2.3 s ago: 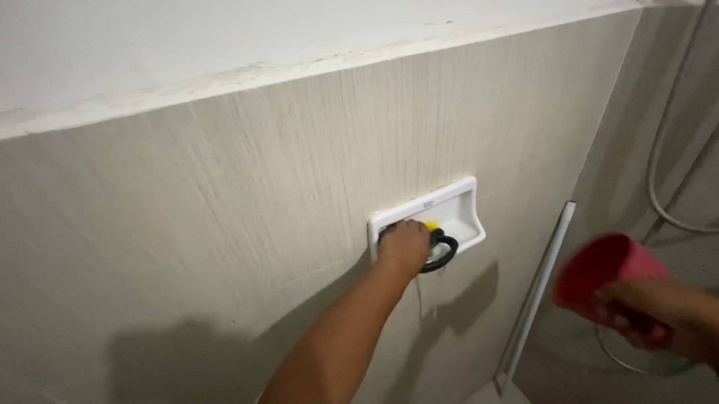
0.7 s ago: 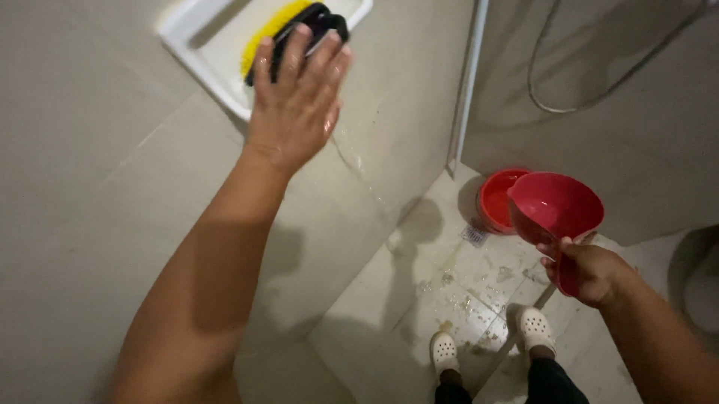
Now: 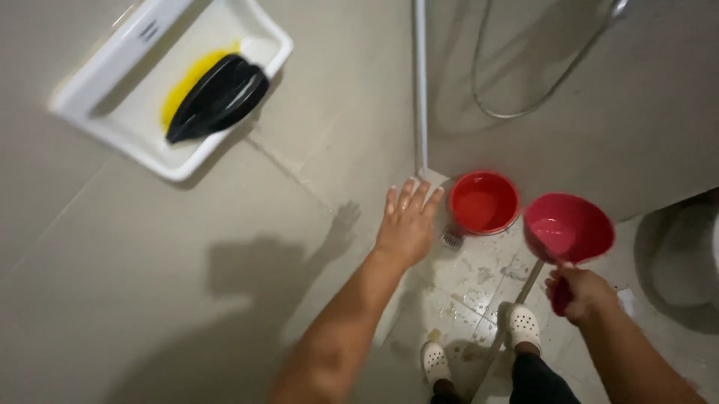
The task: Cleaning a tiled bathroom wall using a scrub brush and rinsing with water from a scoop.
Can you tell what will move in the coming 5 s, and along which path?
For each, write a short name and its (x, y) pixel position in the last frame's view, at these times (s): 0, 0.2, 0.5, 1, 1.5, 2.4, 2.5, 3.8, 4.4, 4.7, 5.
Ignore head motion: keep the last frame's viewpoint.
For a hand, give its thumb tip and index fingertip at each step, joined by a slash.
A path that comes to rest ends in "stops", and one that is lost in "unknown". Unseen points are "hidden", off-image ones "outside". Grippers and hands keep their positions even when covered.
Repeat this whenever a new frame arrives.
red plastic water scoop: (567, 231) (562, 225) (555, 217) (562, 205) (583, 193) (568, 233) (551, 230) (514, 203) (516, 217) (504, 220) (443, 229)
left hand: (423, 221)/(437, 188) (474, 217)/(479, 177) (560, 143)/(562, 103) (640, 20)/outside (691, 8)/outside (505, 174)/(493, 166) (491, 197)/(483, 190) (480, 223)/(466, 208) (480, 256)/(461, 244) (464, 269)/(444, 260) (384, 285)/(374, 276)
right hand: (570, 262)/(556, 271) (566, 262)/(556, 267) (566, 259)/(554, 263) (578, 249)/(562, 252) (586, 233)/(572, 235) (572, 263)/(564, 271) (555, 264)/(549, 269) (511, 232)/(517, 227) (528, 244)/(532, 248) (532, 259)/(535, 268) unknown

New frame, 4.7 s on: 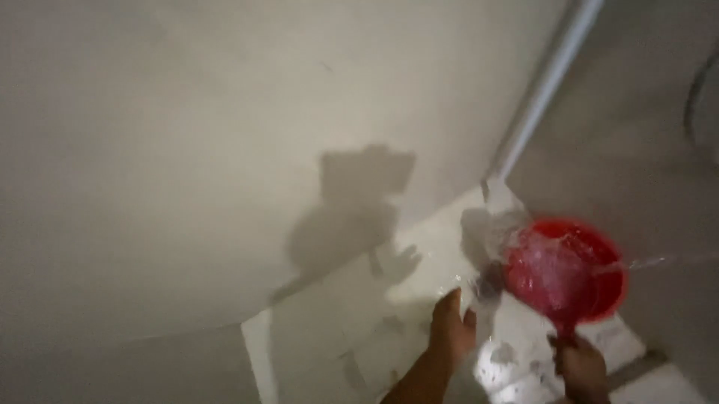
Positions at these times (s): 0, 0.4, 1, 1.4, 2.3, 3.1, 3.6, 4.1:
red plastic water scoop: (550, 275) (470, 253) (251, 192) (169, 283) outside outside (53, 193) outside
left hand: (471, 306)/(454, 284) (369, 281)/(365, 265) (109, 169)/(123, 165) (68, 192)/(99, 195) outside outside (51, 262)/(72, 229) (12, 123)/(114, 154)

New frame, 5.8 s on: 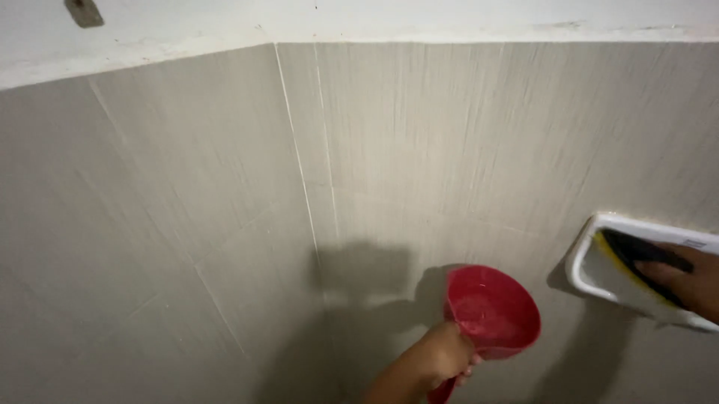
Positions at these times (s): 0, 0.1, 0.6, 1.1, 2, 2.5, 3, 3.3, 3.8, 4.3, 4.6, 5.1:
red plastic water scoop: (491, 312) (483, 313) (416, 292) (428, 323) (454, 311) (445, 312) (437, 312) (432, 312) (417, 311) (402, 317) (411, 318) (404, 323)
black scrub brush with yellow bristles: hidden (601, 276) (416, 318) (427, 291) (480, 90) (470, 154) (443, 228) (424, 314) (415, 238) (391, 236) (418, 166) (399, 265)
left hand: (470, 349)/(477, 356) (461, 348)/(470, 356) (422, 347)/(426, 344) (417, 345)/(427, 333) (430, 345)/(442, 339) unknown

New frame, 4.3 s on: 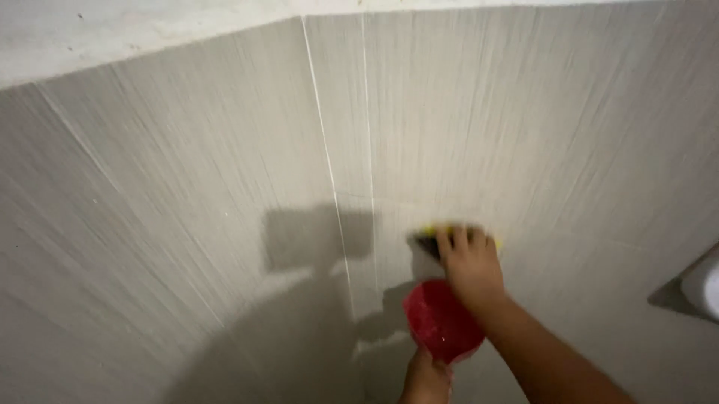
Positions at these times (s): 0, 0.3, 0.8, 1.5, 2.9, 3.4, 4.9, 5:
red plastic water scoop: (443, 321) (452, 322) (445, 328) (436, 333) (455, 349) (497, 331) (509, 362) (503, 352)
black scrub brush with yellow bristles: (449, 240) (497, 157) (451, 269) (441, 301) (478, 296) (485, 347) (553, 320) (533, 348)
left hand: (435, 367)/(436, 341) (439, 367)/(434, 341) (436, 367)/(433, 350) (434, 370)/(437, 358) (442, 367)/(456, 372) (480, 396)/(474, 388) (499, 397)/(503, 397) (503, 403)/(506, 399)
right hand: (462, 247)/(448, 218) (522, 184)/(507, 151) (458, 285)/(458, 254) (431, 284)/(442, 288) (475, 312)/(488, 286) (475, 340)/(483, 351) (541, 319)/(557, 313) (524, 341)/(529, 343)

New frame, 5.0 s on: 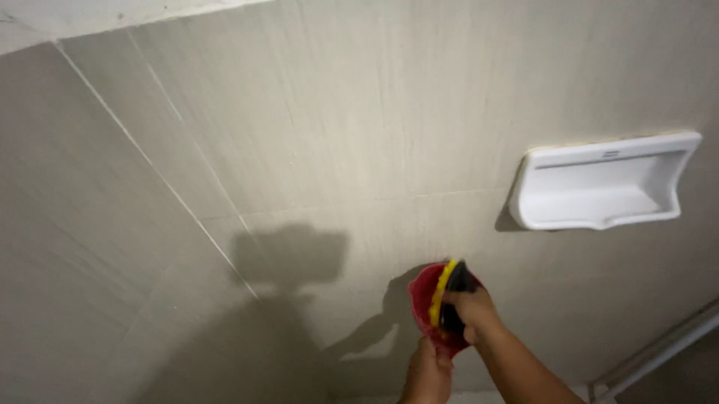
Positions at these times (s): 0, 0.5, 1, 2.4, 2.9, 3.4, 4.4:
red plastic water scoop: (431, 307) (467, 282) (460, 289) (376, 302) (353, 309) (357, 308) (359, 327)
black scrub brush with yellow bristles: (452, 295) (501, 137) (464, 152) (372, 315) (319, 214) (340, 166) (357, 308)
left hand: (442, 353)/(444, 348) (459, 328)/(460, 331) (451, 330)/(455, 333) (387, 355)/(383, 340) (367, 345)/(360, 335) (367, 343)/(368, 336) (376, 356)/(368, 346)
right hand: (442, 292)/(448, 291) (479, 166)/(525, 139) (454, 177)/(485, 137) (361, 292)/(370, 302) (346, 221)/(319, 198) (358, 193)/(345, 153) (342, 290)/(350, 295)

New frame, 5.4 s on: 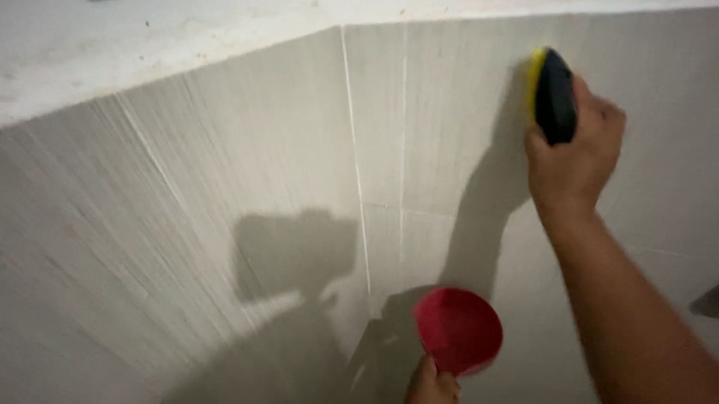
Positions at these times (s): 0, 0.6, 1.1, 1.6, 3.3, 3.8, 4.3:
red plastic water scoop: (458, 330) hidden hidden (586, 364) hidden hidden outside
black scrub brush with yellow bristles: (552, 95) (526, 284) (543, 346) outside outside outside outside
right hand: (529, 134)/(565, 84) (523, 288)/(538, 272) (535, 334)/(539, 337) outside outside outside outside

